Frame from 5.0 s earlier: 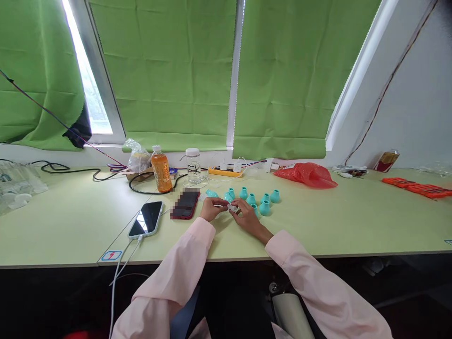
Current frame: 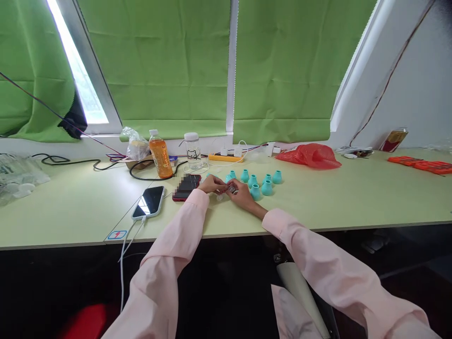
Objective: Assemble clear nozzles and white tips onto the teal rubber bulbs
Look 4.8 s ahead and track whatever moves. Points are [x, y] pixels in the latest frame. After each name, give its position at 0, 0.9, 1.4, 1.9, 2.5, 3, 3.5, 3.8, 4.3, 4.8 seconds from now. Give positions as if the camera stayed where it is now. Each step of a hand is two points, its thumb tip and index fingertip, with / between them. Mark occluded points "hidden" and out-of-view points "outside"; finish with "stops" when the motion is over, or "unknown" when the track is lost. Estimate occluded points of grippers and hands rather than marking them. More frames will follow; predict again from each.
left hand: [229, 189]/[228, 189] [228, 193]/[228, 190] [228, 193]/[228, 190] [229, 192]/[230, 189] [225, 187]/[223, 183] [224, 187]/[224, 184] [228, 191]/[227, 188] [228, 193]/[228, 189] [223, 181]/[222, 178] [225, 184]/[225, 180]
right hand: [226, 190]/[226, 186] [258, 233]/[258, 234] unknown

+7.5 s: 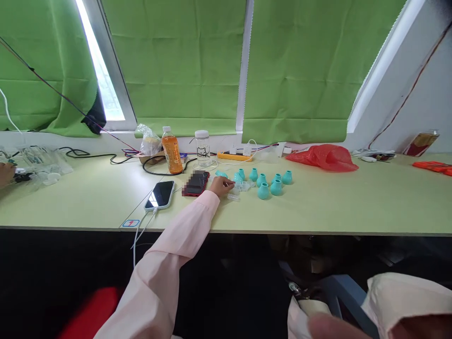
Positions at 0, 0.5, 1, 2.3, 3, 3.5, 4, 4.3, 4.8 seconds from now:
left hand: [233, 186]/[234, 184] [233, 186]/[235, 185] [233, 186]/[234, 184] [232, 183]/[233, 181] [233, 177]/[232, 176] [236, 182]/[238, 180] stops

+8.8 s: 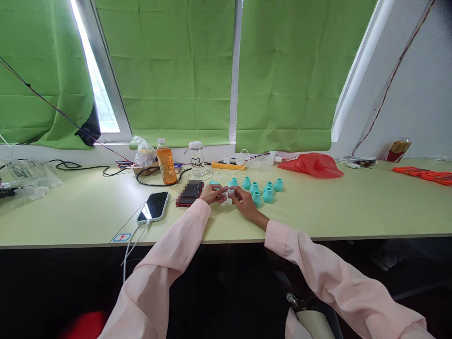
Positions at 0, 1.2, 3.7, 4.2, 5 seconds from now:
teal rubber bulb: [256, 199] [256, 199] [256, 199] [253, 197] [240, 197]
left hand: [228, 188]/[226, 192] [227, 186]/[226, 189] [227, 187]/[224, 186] [233, 190]/[233, 183] [230, 188]/[230, 191]
right hand: [230, 195]/[228, 189] [229, 196]/[228, 187] [321, 214]/[286, 191] [248, 199]/[254, 195] [237, 199]/[237, 194]

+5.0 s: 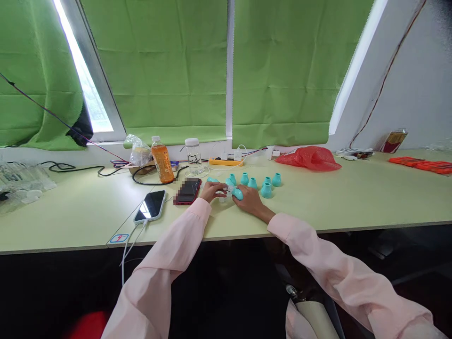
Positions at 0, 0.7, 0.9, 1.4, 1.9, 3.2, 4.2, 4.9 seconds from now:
right hand: [234, 196]/[235, 191] [234, 195]/[235, 191] [234, 195]/[235, 191] [231, 198]/[233, 198] [230, 197]/[235, 200] [234, 194]/[238, 198] unknown

